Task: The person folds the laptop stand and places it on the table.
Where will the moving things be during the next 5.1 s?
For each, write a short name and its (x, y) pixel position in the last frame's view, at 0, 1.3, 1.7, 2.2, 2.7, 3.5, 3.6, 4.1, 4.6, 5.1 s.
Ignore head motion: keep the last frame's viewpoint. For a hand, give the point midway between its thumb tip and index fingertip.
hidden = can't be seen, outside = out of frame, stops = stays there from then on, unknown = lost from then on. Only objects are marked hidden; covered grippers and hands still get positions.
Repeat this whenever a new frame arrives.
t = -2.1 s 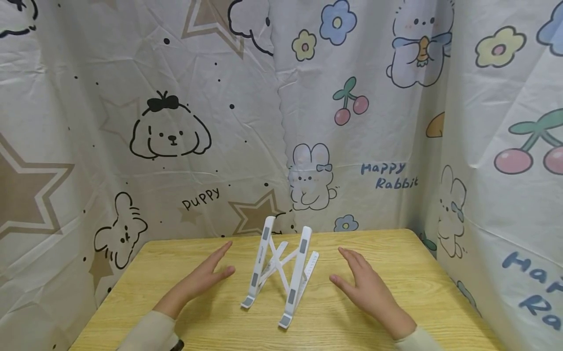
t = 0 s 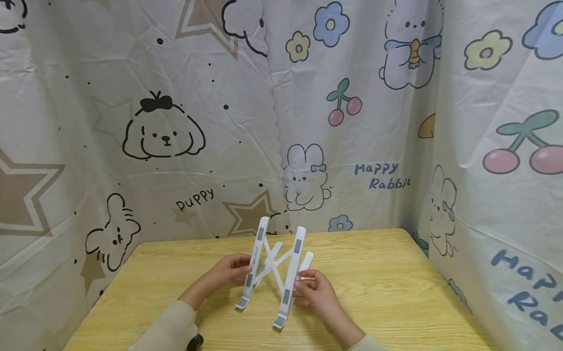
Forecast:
white folding laptop stand: (274, 268) (273, 268) (274, 267) (278, 267) (281, 267) stops
left hand: (254, 261) (255, 262) (254, 264) (258, 268) (262, 270) stops
right hand: (296, 275) (290, 280) (291, 277) (298, 272) (302, 270) stops

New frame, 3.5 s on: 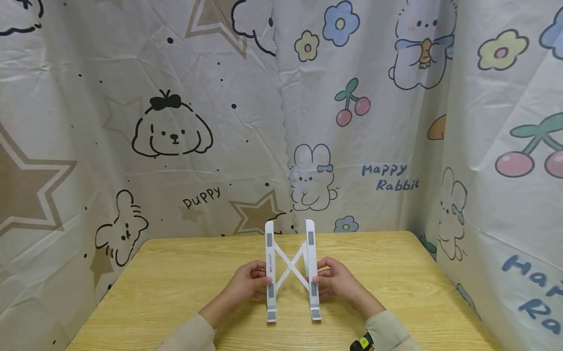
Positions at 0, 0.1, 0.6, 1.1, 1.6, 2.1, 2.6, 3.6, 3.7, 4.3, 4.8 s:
left hand: (272, 271) (272, 271) (270, 272) (270, 272) (270, 271) (272, 269) (273, 268) (281, 266) stops
right hand: (312, 271) (312, 271) (313, 271) (313, 271) (311, 270) (309, 270) (306, 270) (298, 270) stops

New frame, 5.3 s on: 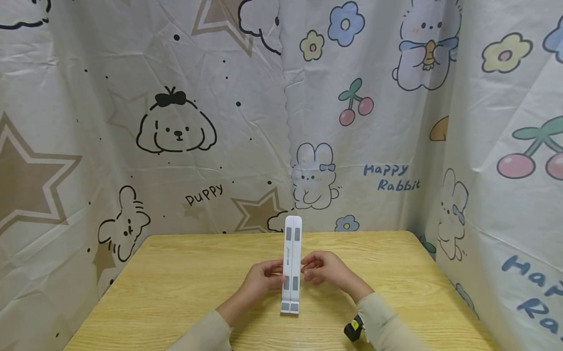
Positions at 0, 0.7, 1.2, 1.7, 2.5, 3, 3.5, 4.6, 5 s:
white folding laptop stand: (292, 265) (292, 265) (292, 265) (292, 265) (298, 264) (299, 264) (303, 262) stops
left hand: (285, 267) (285, 286) (285, 292) (285, 292) (284, 291) (283, 289) (283, 287) (286, 288) (281, 283)
right hand: (302, 265) (304, 219) (300, 220) (298, 220) (307, 221) (307, 222) (315, 223) (319, 226) (323, 228)

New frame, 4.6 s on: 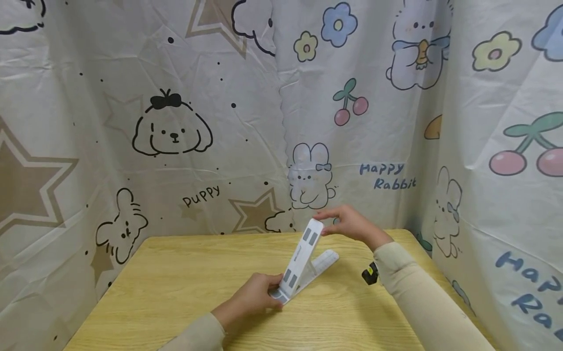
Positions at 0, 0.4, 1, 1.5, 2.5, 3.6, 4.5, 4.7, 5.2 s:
white folding laptop stand: (304, 262) (304, 262) (303, 262) (305, 264) (306, 271) (306, 271) (307, 272) stops
left hand: (284, 288) (278, 283) (273, 282) (271, 280) (267, 274) (286, 270) stops
right hand: (315, 226) (319, 227) (318, 226) (321, 232) (323, 243) (333, 261) (332, 275) (332, 277) (330, 286)

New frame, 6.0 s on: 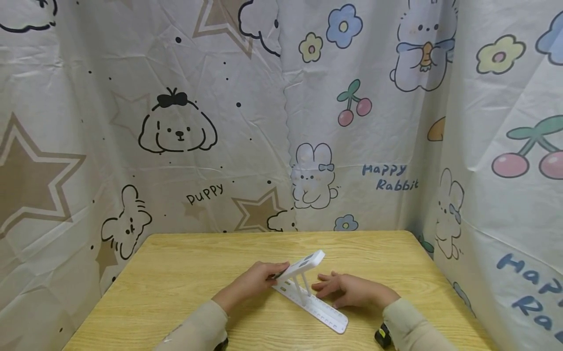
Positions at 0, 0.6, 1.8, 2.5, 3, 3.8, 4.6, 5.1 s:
white folding laptop stand: (303, 285) (298, 289) (292, 292) (285, 293) stops
left hand: (284, 270) (281, 269) (280, 263) (277, 262) (276, 262) (275, 261) (273, 276) (276, 280)
right hand: (322, 298) (312, 303) (296, 300) (290, 297) (287, 295) (289, 289) (290, 278) (286, 283)

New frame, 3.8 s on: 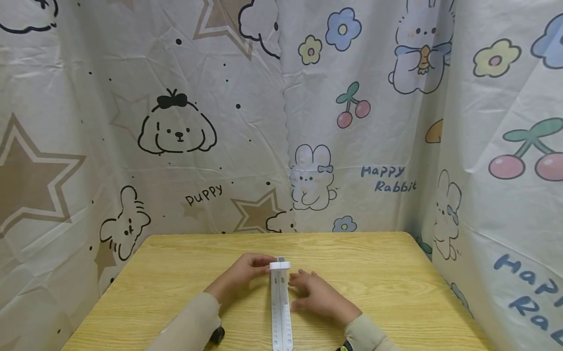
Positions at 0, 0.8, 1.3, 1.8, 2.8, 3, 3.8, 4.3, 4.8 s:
left hand: (274, 262) (272, 277) (275, 282) (277, 281) (274, 277) (274, 276) (275, 268) (274, 265) (273, 261)
right hand: (288, 290) (289, 279) (285, 284) (286, 286) (286, 279) (285, 277) (283, 271) (283, 269) (286, 261)

